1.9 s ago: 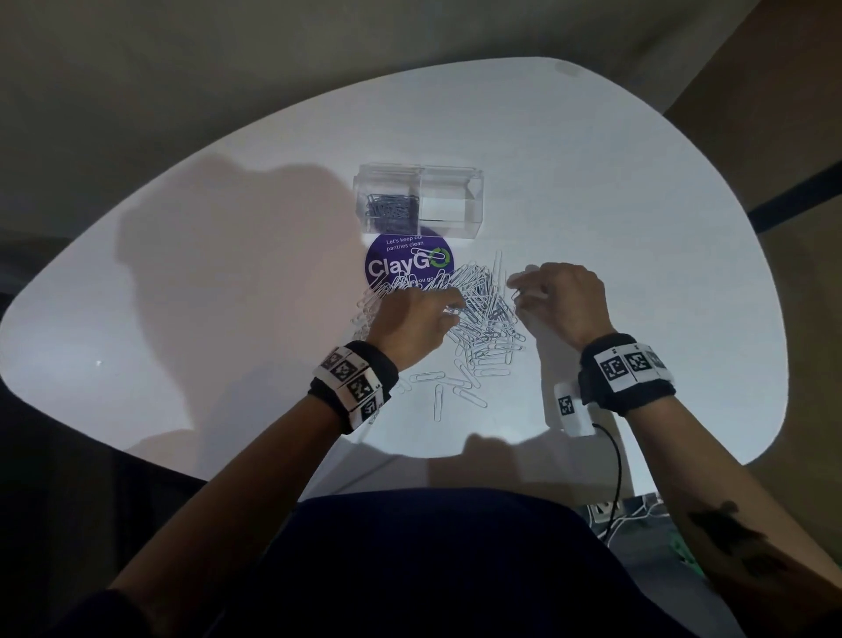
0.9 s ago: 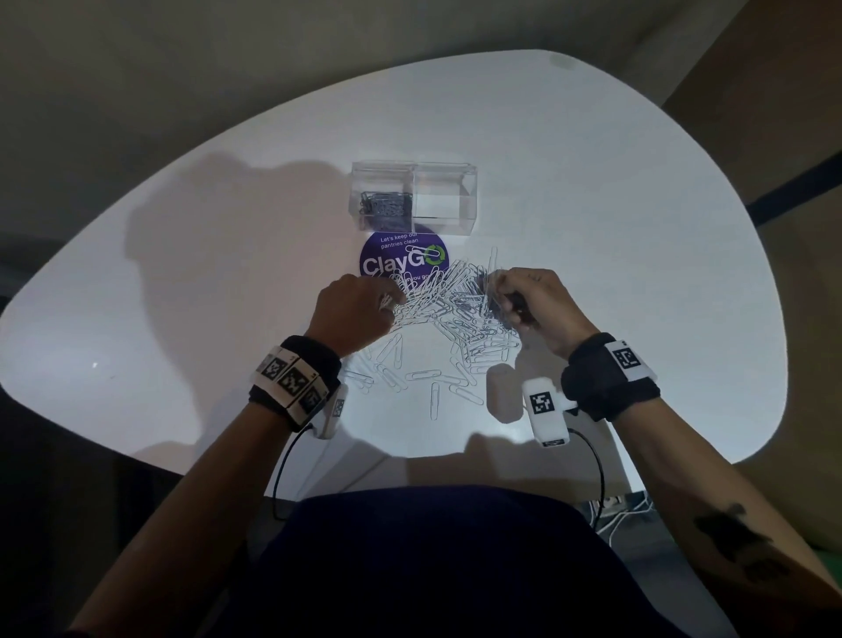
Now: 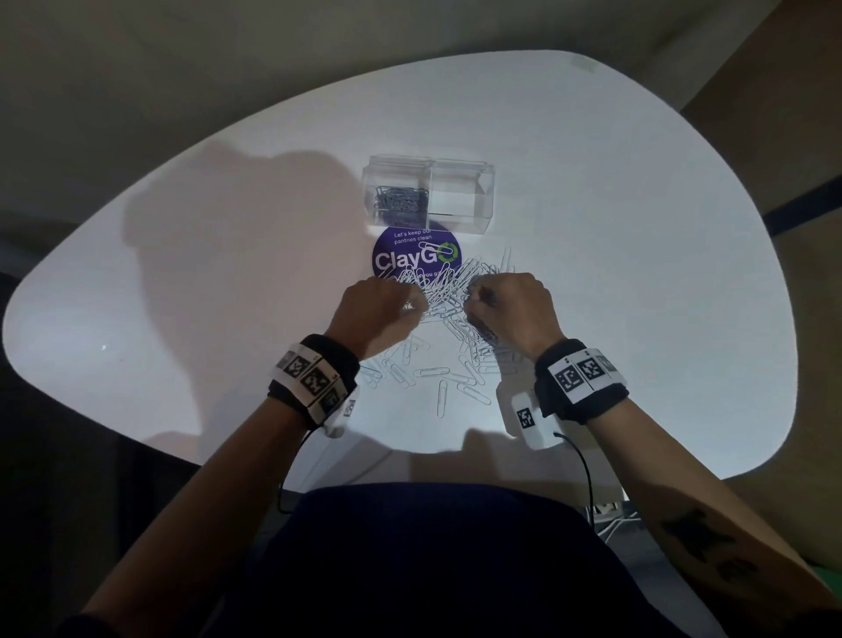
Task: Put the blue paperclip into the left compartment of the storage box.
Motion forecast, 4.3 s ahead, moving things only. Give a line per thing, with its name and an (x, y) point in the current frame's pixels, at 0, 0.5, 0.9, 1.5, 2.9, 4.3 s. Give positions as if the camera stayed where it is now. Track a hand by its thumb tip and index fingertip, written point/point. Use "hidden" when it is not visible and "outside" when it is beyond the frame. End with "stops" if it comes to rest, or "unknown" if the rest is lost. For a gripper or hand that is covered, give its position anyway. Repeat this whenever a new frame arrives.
bunch of blue paperclips: (485, 297) (511, 305) (509, 300) (469, 296) hidden (486, 297)
left hand: (417, 304)/(423, 307) (443, 309)/(441, 316) (413, 297)/(401, 303) (430, 276)/(400, 295) (401, 300)/(404, 314) (420, 304)/(416, 313)
right hand: (474, 302)/(477, 307) (496, 291)/(500, 303) (495, 286)/(490, 294) (459, 298)/(459, 306) (442, 310)/(444, 304) (460, 300)/(466, 310)

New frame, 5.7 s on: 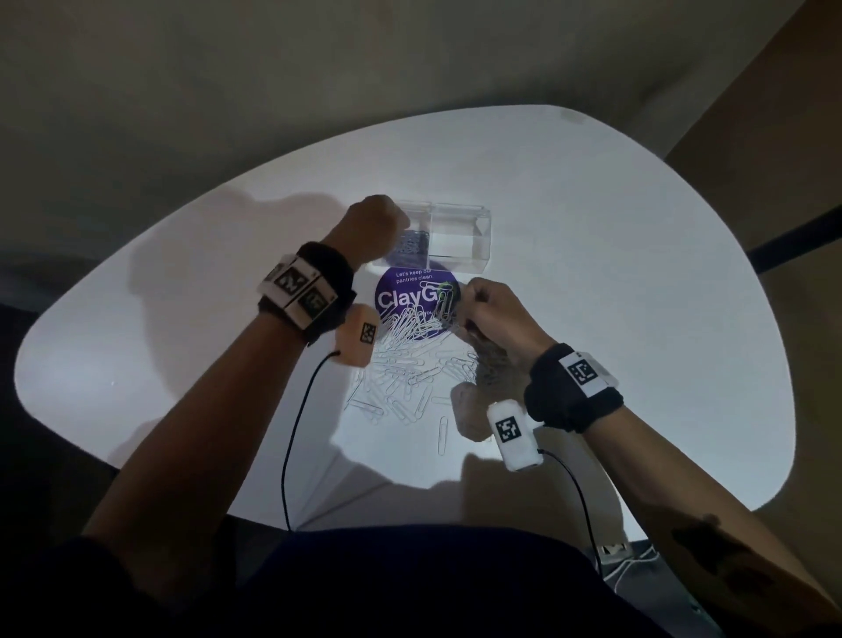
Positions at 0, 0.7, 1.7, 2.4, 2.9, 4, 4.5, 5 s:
bunch of blue paperclips: hidden hidden hidden (496, 338) (510, 321) (504, 315) (498, 321) (491, 327)
left hand: (395, 218)/(406, 234) (355, 264)/(370, 249) (402, 291)/(395, 297) (456, 327)/(463, 305) (433, 332)/(429, 334) (432, 325)/(430, 337) (453, 346)/(448, 336) (438, 329)/(424, 336)
right hand: (461, 315)/(463, 314) (407, 213)/(380, 211) (522, 339)/(507, 338) (478, 361)/(479, 349) (496, 342)/(493, 334) (491, 322)/(484, 322) (479, 347)/(466, 333) (481, 338)/(480, 338)

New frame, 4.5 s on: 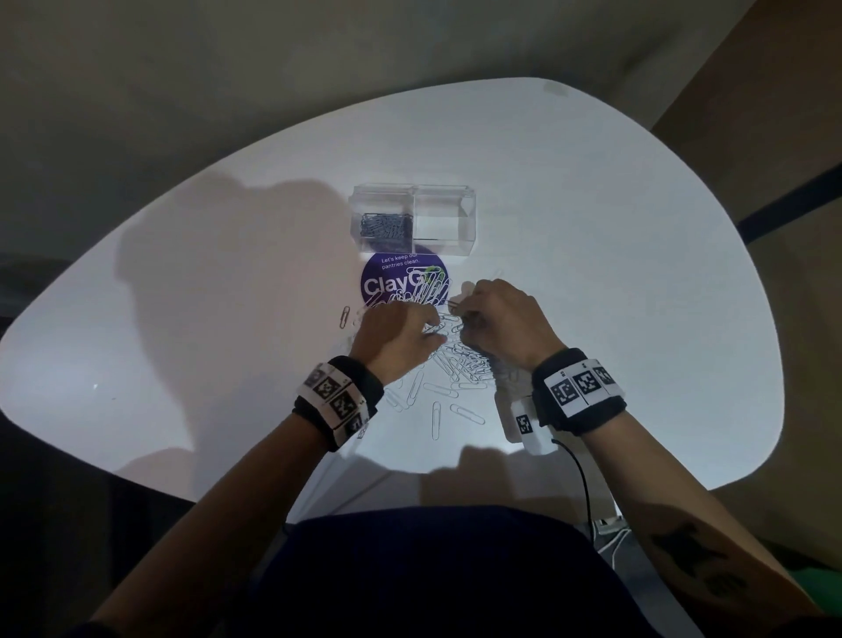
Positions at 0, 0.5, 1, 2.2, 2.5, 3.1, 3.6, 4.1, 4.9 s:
bunch of blue paperclips: (486, 302) (480, 309) (489, 299) (490, 315) (495, 310) (485, 302) (507, 287) (507, 298) (507, 317)
left hand: (442, 331)/(437, 320) (426, 314)/(413, 322) (407, 309)/(409, 305) (405, 308)/(404, 309) (412, 300)/(415, 308) (419, 295)/(429, 303) (432, 333)/(429, 334) (425, 332)/(396, 330) (449, 320)/(457, 300)
right hand: (469, 329)/(455, 317) (470, 321)/(469, 320) (461, 309)/(469, 311) (467, 304)/(484, 307) (474, 295)/(474, 298) (459, 314)/(475, 314) (487, 286)/(485, 298) (470, 309)/(472, 301) (482, 302)/(477, 303)

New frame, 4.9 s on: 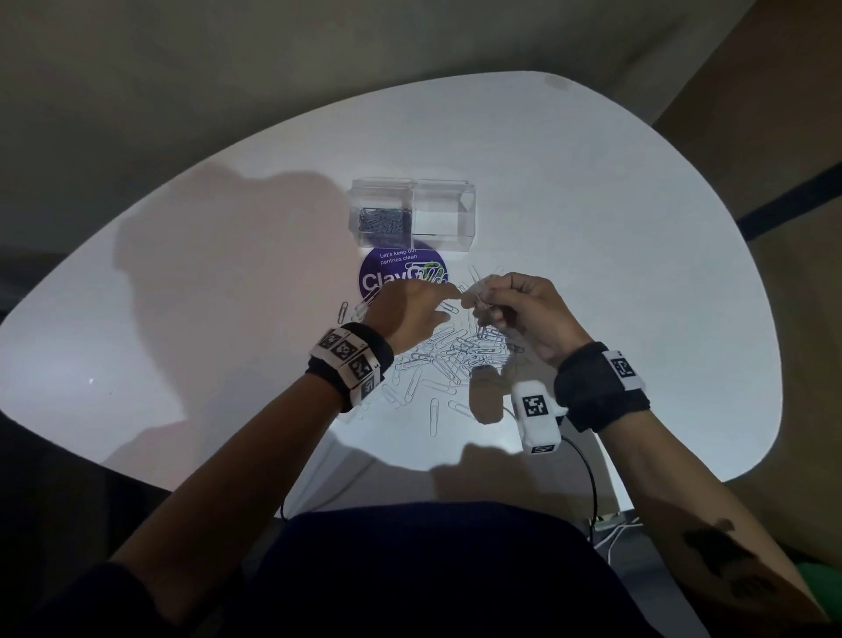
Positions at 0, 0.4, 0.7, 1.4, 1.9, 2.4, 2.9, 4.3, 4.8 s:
bunch of blue paperclips: (507, 313) (501, 309) (505, 310) hidden hidden hidden (488, 306) (417, 306) (466, 318)
left hand: (448, 316)/(456, 296) (449, 307)/(436, 302) (434, 294)/(430, 304) (405, 301)/(418, 312) (399, 313)/(400, 317) (432, 324)/(431, 324) (414, 296)/(412, 305) (336, 306)/(330, 310) (363, 301)/(358, 313)
right hand: (481, 298)/(476, 300) (493, 295)/(469, 292) (488, 283)/(477, 303) (488, 288)/(467, 308) (452, 320)/(461, 328) (466, 312)/(466, 301) (470, 314)/(468, 318) (410, 314)/(406, 320) (441, 308)/(442, 307)

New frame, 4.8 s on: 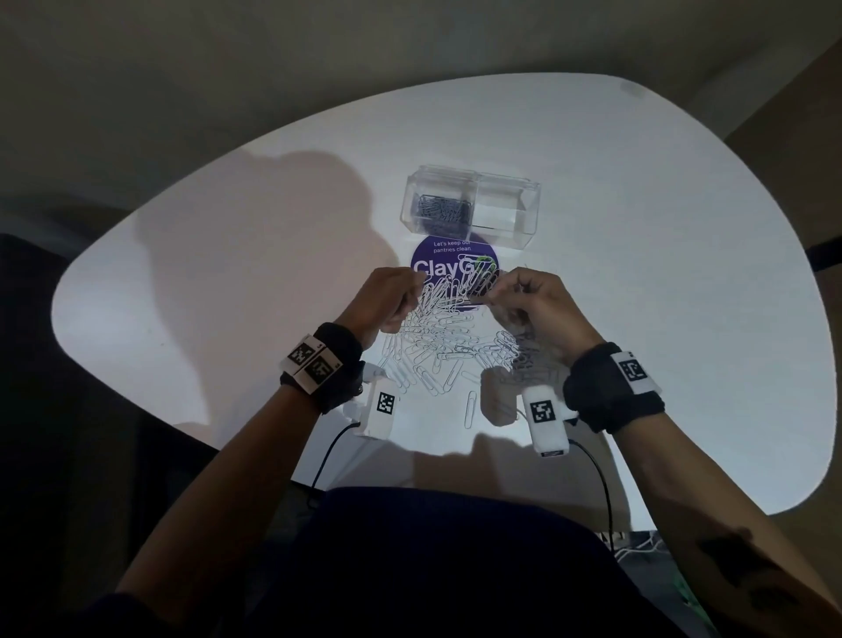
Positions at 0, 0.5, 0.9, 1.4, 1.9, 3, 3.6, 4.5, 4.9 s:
bunch of blue paperclips: (518, 314) hidden hidden hidden hidden hidden (509, 270) hidden hidden
left hand: (417, 286)/(412, 296) (456, 325)/(459, 314) (447, 320)/(447, 318) (463, 339)/(464, 326) (436, 304)/(437, 307) (438, 284)/(443, 276) (425, 301)/(434, 299) (453, 301)/(446, 303) (422, 276)/(415, 284)
right hand: (493, 302)/(495, 301) (505, 295)/(519, 319) (485, 314)/(470, 297) (487, 336)/(481, 326) (499, 298)/(496, 296) (495, 288)/(509, 279) (476, 277)/(483, 279) (483, 303)/(491, 289) (534, 261)/(530, 256)

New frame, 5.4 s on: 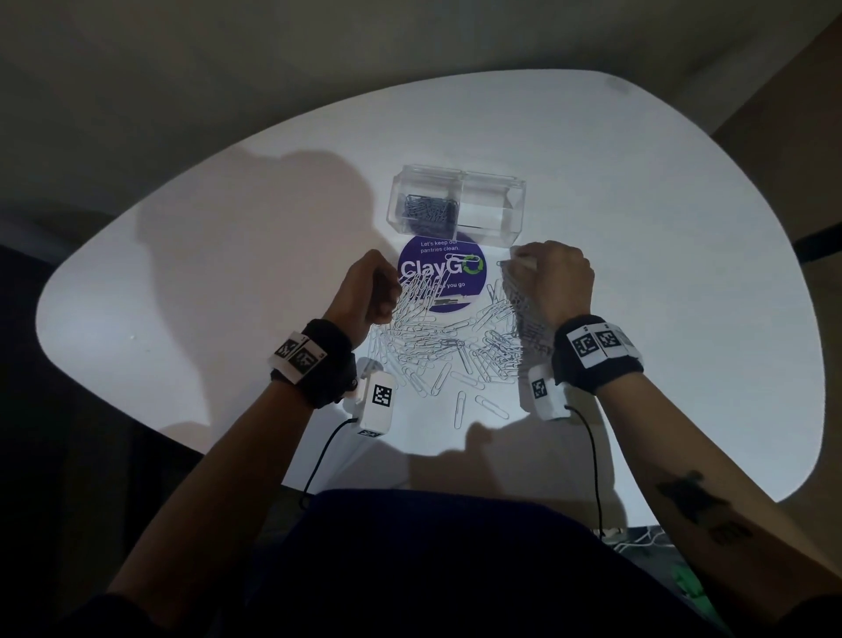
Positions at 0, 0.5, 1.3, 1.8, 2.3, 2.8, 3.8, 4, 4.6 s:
bunch of blue paperclips: hidden (540, 281) (525, 302) (515, 314) (515, 314) (514, 313) (545, 313) (545, 332) (527, 325)
bunch of blue paperclips: hidden hidden hidden (404, 295) hidden hidden (428, 327) (432, 334) hidden
left hand: (389, 271)/(390, 284) (438, 280)/(435, 298) (478, 306)/(468, 307) (422, 289)/(444, 277) (424, 297)/(431, 311) (460, 351)/(454, 340) (450, 322)/(452, 328) (460, 326)/(473, 328) (453, 305)/(460, 328)
right hand: (510, 260)/(513, 255) (523, 264)/(530, 271) (558, 260)/(582, 286) (504, 289)/(482, 292) (451, 357)/(459, 338) (477, 327)/(485, 328) (506, 318)/(509, 303) (512, 343)/(522, 338) (502, 333)/(508, 321)

